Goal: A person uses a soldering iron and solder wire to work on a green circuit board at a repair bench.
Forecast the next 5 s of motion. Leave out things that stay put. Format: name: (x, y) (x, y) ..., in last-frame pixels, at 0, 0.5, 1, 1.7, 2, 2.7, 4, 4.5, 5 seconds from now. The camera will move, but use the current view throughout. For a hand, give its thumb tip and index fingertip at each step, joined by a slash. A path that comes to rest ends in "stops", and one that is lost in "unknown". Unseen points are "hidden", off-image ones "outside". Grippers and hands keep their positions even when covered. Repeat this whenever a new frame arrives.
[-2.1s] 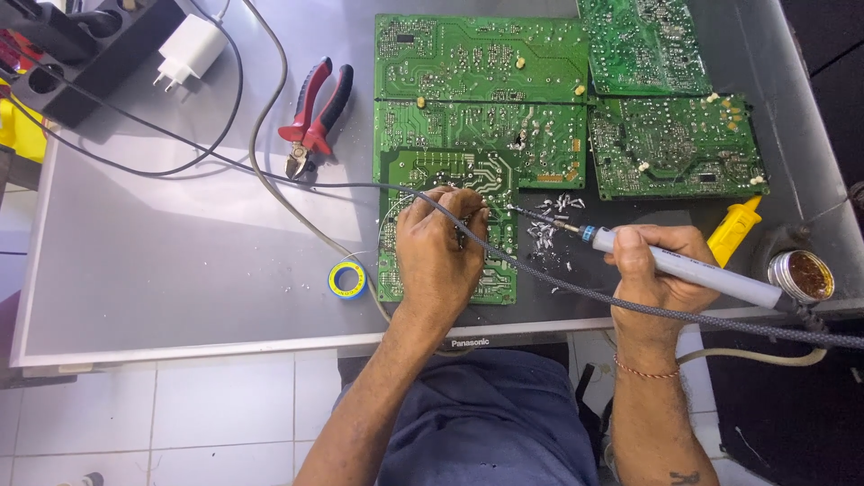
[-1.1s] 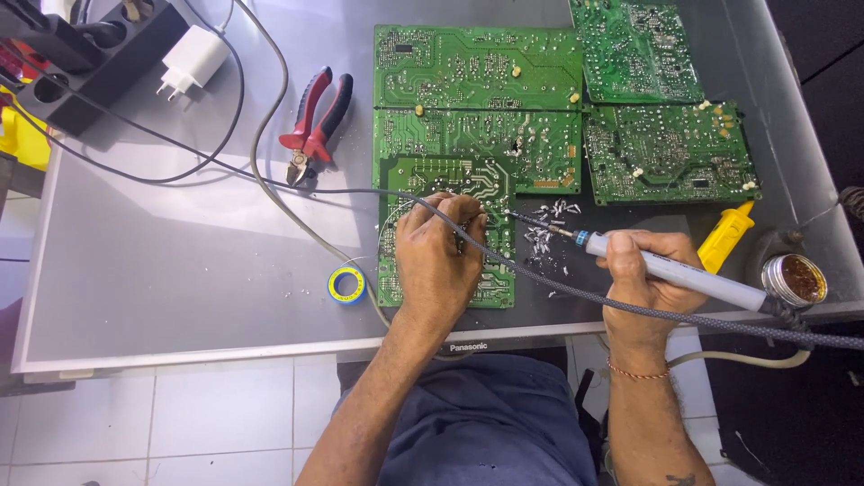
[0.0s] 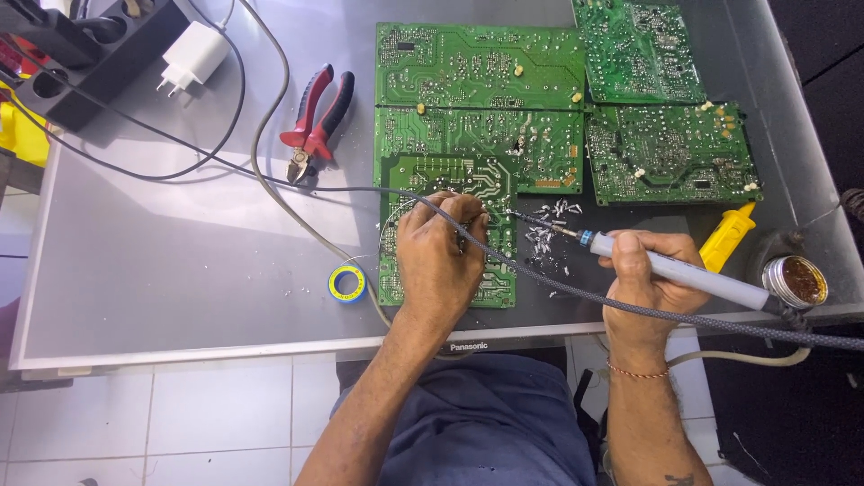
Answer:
grey-blue soldering iron: (668, 267) (667, 266) (670, 264) (670, 264) (668, 262) (667, 263) (640, 284) (639, 288) (620, 310)
right hand: (629, 237)/(631, 242) (627, 236)/(630, 241) (631, 233)/(635, 240) (629, 234)/(631, 239) (631, 233)/(635, 242) (628, 234)/(633, 242) (607, 250)/(614, 261) (606, 255)/(614, 264) (580, 269)/(589, 280)

